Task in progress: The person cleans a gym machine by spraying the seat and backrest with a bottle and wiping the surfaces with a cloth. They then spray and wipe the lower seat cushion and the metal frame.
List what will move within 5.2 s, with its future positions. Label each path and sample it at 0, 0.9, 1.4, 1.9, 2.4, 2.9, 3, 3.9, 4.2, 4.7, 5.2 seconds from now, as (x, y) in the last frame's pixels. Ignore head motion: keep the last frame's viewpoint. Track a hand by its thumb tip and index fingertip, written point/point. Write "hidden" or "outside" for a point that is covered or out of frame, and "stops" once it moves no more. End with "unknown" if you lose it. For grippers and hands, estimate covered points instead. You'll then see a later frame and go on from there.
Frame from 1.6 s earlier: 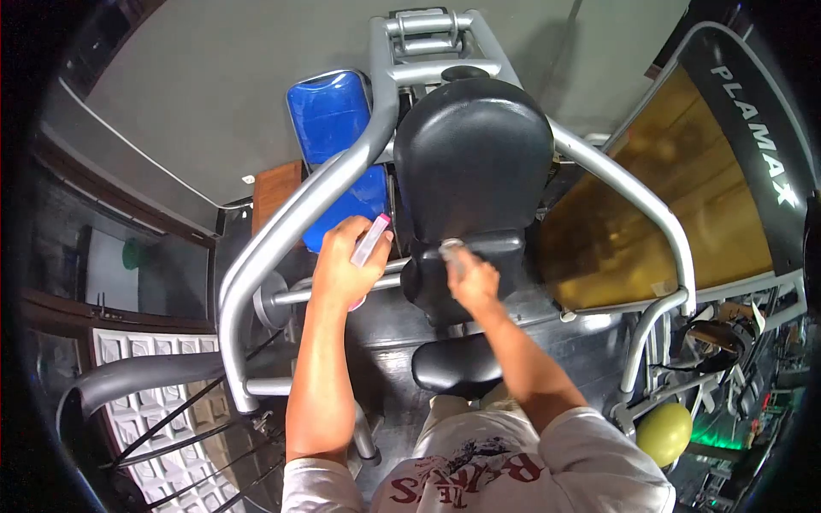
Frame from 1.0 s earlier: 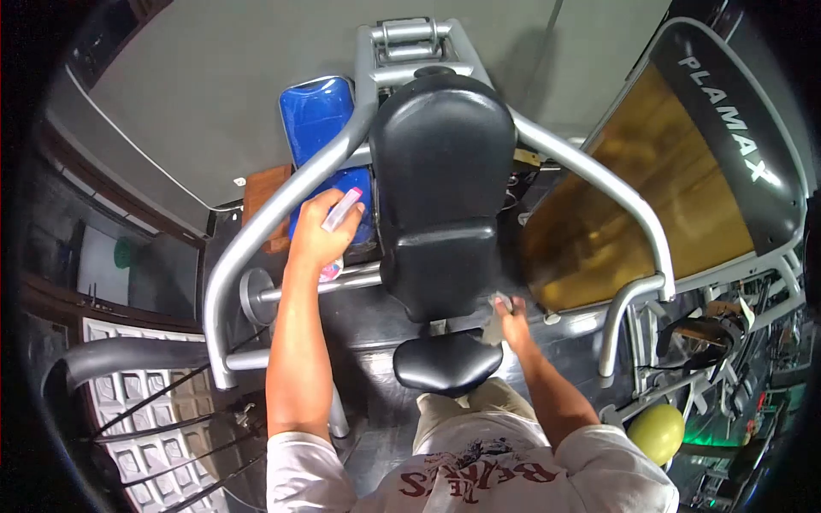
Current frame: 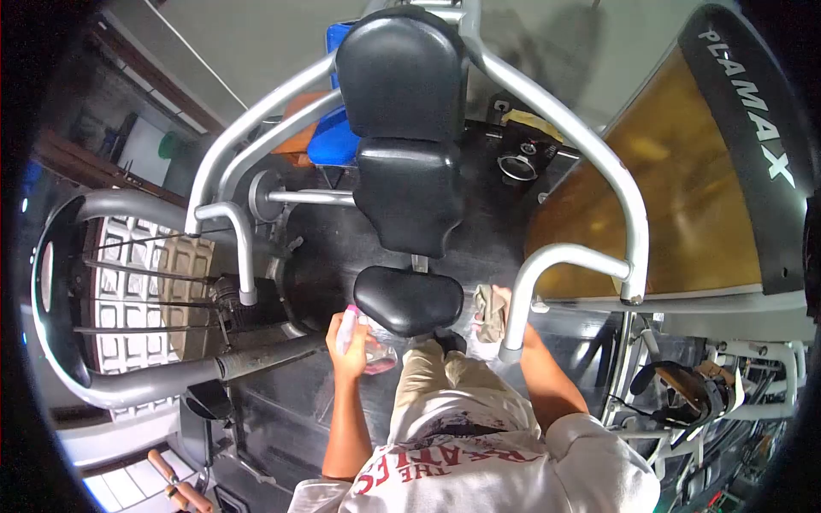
clear spray bottle with pink nozzle: (357, 340) (450, 226) (428, 250) (424, 253) (427, 251) (426, 254) (424, 256) (419, 262) stops
beige wiping cloth: (489, 313) (492, 207) (468, 189) (469, 174) (466, 188) (467, 177) (467, 176) (469, 191) (472, 191) (472, 194) (478, 183)
left hand: (365, 320)/(362, 318) (465, 214)/(457, 223) (442, 241)/(435, 248) (439, 244)/(433, 252) (442, 242)/(435, 249) (441, 245)/(435, 252) (439, 248)/(433, 255) (432, 253)/(427, 259) (433, 249)/(428, 256) (433, 254)/(428, 262) (433, 255)/(429, 263)
right hand: (495, 288)/(479, 291) (499, 195)/(497, 192) (463, 186)/(472, 179) (465, 175)/(473, 171) (462, 189)/(470, 179) (469, 180)/(472, 172) (468, 181)/(471, 172) (468, 192)/(475, 182) (469, 190)/(476, 182) (467, 191)/(476, 186) (475, 180)/(481, 177)

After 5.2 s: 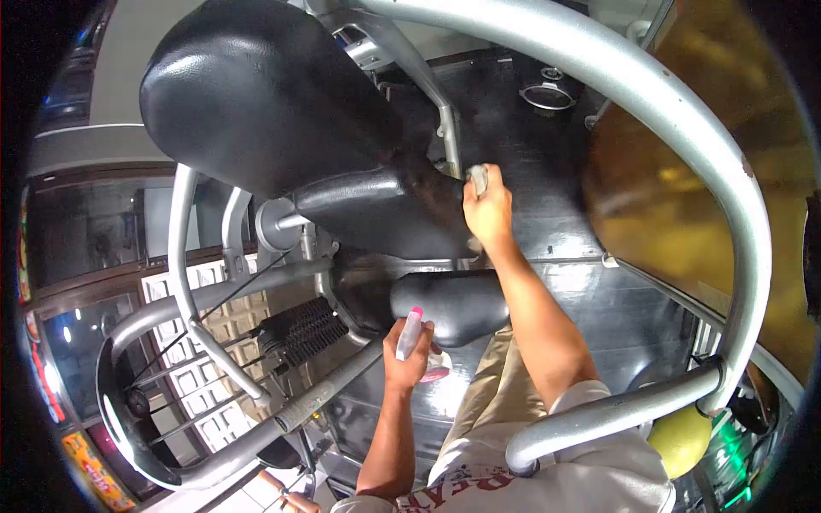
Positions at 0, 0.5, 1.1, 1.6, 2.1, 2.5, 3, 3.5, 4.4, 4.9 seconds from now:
clear spray bottle with pink nozzle: (413, 341) (424, 337) (416, 349) (361, 348) (358, 331) (381, 338) (373, 336) (366, 339) stops
beige wiping cloth: (477, 181) (480, 227) (452, 184) (498, 321) (422, 245) (454, 239) (441, 231) (432, 231) (451, 242) (436, 231)
left hand: (430, 325)/(427, 334) (440, 320)/(439, 324) (431, 331)/(431, 336) (377, 337)/(374, 341) (373, 318)/(367, 320) (394, 332)/(391, 334) (384, 330)/(382, 332) (377, 331)/(377, 333) (373, 335)/(370, 335) (375, 338)/(374, 339)
right hand: (471, 178)/(481, 169) (471, 227)/(481, 212) (448, 187)/(455, 166) (493, 316)/(498, 312) (418, 237)/(429, 221) (448, 239)/(457, 226) (433, 229)/(441, 218) (424, 230)/(431, 220) (442, 240)/(452, 231) (425, 234)/(436, 221)

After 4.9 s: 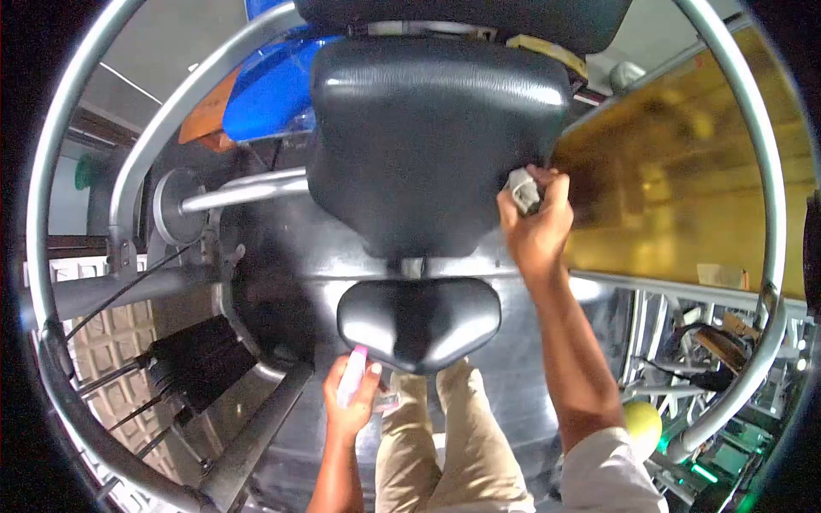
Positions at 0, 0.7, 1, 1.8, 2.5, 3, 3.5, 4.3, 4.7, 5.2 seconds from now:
clear spray bottle with pink nozzle: (354, 381) (361, 371) (356, 360) (350, 349) (371, 373) (377, 374) (347, 368) (319, 373) (320, 382) (315, 388)
beige wiping cloth: (522, 190) (505, 230) (506, 209) (493, 193) (481, 240) (500, 205) (457, 191) (451, 205) (443, 194) (404, 184)
left hand: (375, 370)/(368, 372) (384, 357)/(378, 354) (379, 346)/(373, 340) (370, 333)/(366, 330) (397, 359)/(392, 359) (409, 357)/(395, 351) (373, 352)/(364, 348) (341, 357)/(339, 354) (339, 365)/(339, 363) (332, 370)/(332, 365)
right hand: (499, 195)/(529, 175) (486, 226)/(516, 213) (480, 211)/(515, 196) (463, 196)/(500, 180) (467, 240)/(487, 224) (473, 208)/(509, 192) (441, 204)/(465, 182) (446, 211)/(456, 186) (460, 205)/(452, 185) (417, 191)/(413, 183)

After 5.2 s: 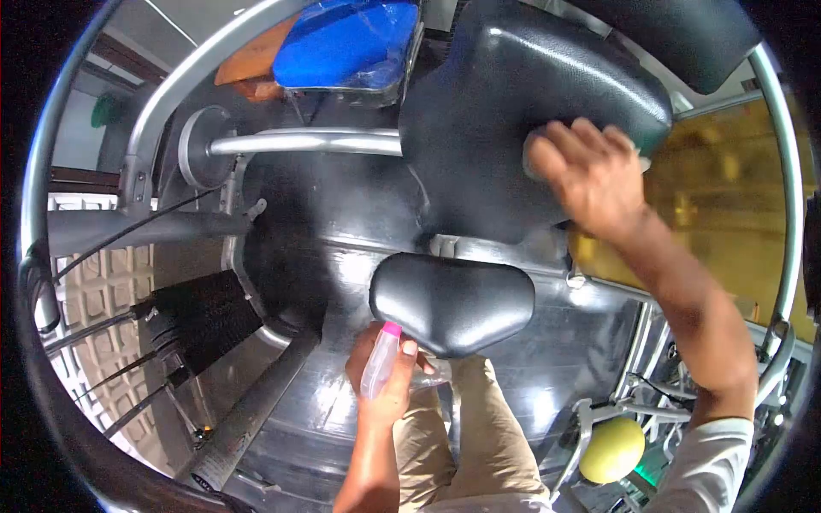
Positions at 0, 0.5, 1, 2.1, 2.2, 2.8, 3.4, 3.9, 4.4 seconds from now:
clear spray bottle with pink nozzle: (384, 363) (386, 369) (421, 351) (437, 298) (431, 309) (399, 353) (366, 356) (355, 346) (350, 342)
beige wiping cloth: (536, 154) (526, 142) (568, 88) (561, 184) (521, 190) (535, 178) (518, 178) (502, 184) (482, 168)
left hand: (411, 342)/(404, 336) (415, 347)/(407, 343) (448, 330)/(439, 328) (474, 284)/(457, 281) (469, 292)/(451, 290) (436, 339)/(424, 334) (402, 339)/(395, 344) (396, 328)/(385, 327) (384, 327)/(371, 326)
right hand: (547, 164)/(546, 155) (537, 158)/(530, 141) (547, 102)/(573, 69) (566, 182)/(579, 182) (518, 192)/(537, 197) (526, 171)/(543, 182) (505, 185)/(525, 180) (482, 196)/(498, 191) (465, 180)/(487, 172)

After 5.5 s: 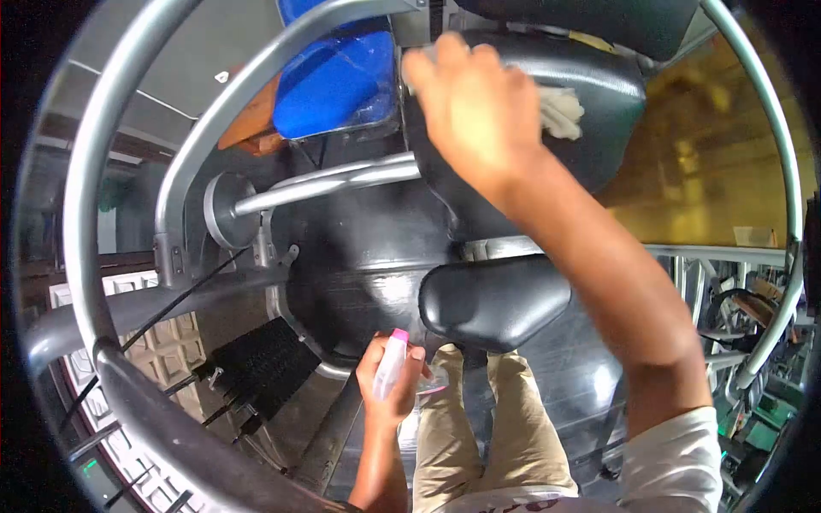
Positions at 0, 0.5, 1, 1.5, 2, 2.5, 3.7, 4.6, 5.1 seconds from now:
clear spray bottle with pink nozzle: (393, 367) (359, 382) (364, 379) (367, 384) (389, 390) (411, 382) (531, 351) (472, 390) (502, 379)
beige wiping cloth: (554, 112) (446, 174) (444, 183) (466, 99) (479, 188) (471, 225) (562, 198) (530, 195) (548, 226)
left hand: (418, 347)/(407, 352) (380, 364)/(372, 368) (385, 364)/(376, 366) (390, 367)/(381, 370) (408, 374)/(399, 375) (436, 367)/(428, 366) (549, 332)/(538, 335) (489, 366)/(480, 373) (521, 359)/(509, 364)
right hand: (427, 87)/(427, 75) (402, 197)/(400, 178) (435, 207)/(424, 185) (398, 150)/(400, 137) (495, 206)/(469, 195) (489, 244)/(477, 233) (524, 214)/(506, 200) (484, 220)/(478, 205) (526, 242)/(508, 232)

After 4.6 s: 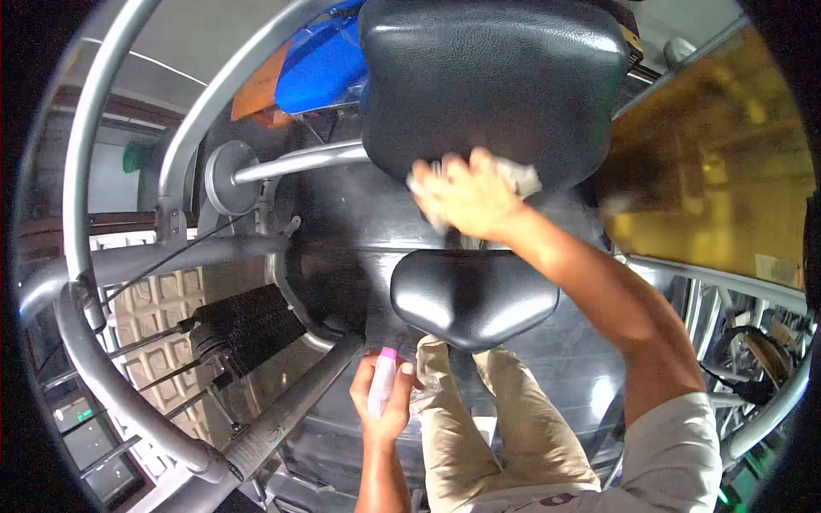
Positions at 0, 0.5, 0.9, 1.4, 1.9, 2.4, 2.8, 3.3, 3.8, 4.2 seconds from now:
clear spray bottle with pink nozzle: (384, 383) (411, 380) (457, 366) (519, 327) (462, 305) (442, 323) (425, 308) (383, 326) (338, 316) (332, 316)
beige wiping cloth: (488, 177) (526, 218) (577, 114) (566, 272) (610, 137) (586, 186) (557, 154) (523, 211) (488, 221) (487, 167)
left hand: (407, 363)/(398, 369) (439, 363)/(425, 366) (490, 348)/(474, 349) (548, 310)/(533, 308) (484, 291)/(472, 294) (464, 308)/(452, 312) (453, 293)/(439, 294) (411, 315)/(400, 313) (365, 307)/(356, 304) (356, 310)/(347, 308)
right hand: (428, 201)/(424, 184) (498, 233)/(479, 221) (555, 154)/(562, 121) (572, 281)/(579, 263) (600, 160)/(623, 135) (605, 170)/(590, 165) (543, 176)/(558, 159) (525, 193)/(530, 192) (469, 222)/(483, 207) (457, 164)/(464, 170)

